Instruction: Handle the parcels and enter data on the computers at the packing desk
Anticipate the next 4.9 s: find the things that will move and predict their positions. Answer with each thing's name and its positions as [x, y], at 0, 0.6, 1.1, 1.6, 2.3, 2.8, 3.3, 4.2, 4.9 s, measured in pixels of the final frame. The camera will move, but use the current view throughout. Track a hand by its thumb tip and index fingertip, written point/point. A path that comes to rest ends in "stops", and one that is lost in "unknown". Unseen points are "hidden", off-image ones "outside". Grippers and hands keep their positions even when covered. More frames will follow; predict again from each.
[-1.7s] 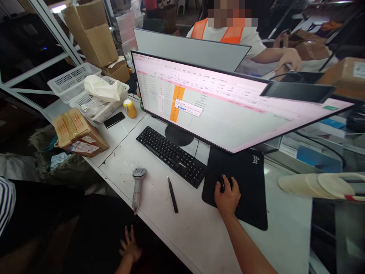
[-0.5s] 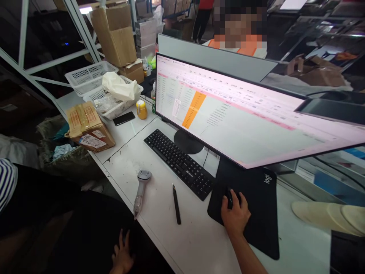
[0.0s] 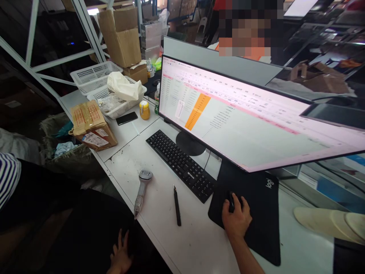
left hand: [129, 255]/[127, 231] [180, 178]/[180, 173] [177, 165]/[172, 155] [176, 168]/[172, 157] [181, 171]/[177, 159] [191, 180]/[190, 166] stops

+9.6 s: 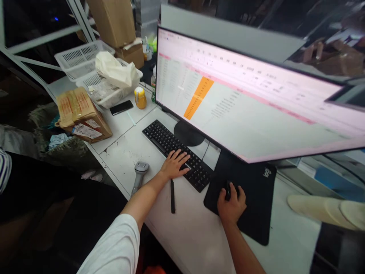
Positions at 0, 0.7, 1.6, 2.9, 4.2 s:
slim black pen-shaped cutter: [172, 196] [172, 199] [163, 171] stops
left hand: [188, 169]/[189, 156] [185, 169]/[185, 158] [185, 169]/[185, 157] [156, 147]/[155, 135] [157, 151]/[159, 141]

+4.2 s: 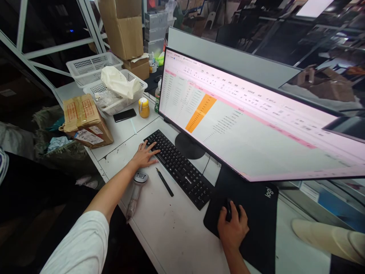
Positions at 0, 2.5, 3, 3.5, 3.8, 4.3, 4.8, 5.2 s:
black computer mouse: [229, 210] hidden hidden [233, 224] stops

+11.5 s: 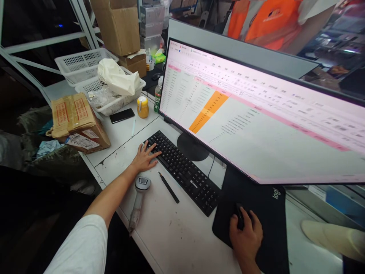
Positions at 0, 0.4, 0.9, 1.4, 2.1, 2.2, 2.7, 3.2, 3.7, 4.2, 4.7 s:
left hand: [156, 161]/[161, 152] [156, 159]/[157, 148] [154, 157]/[154, 145] [155, 159]/[158, 148] [156, 160]/[160, 151] [156, 160]/[160, 151] [156, 161]/[162, 153] [156, 161]/[160, 151] [155, 159]/[158, 149] stops

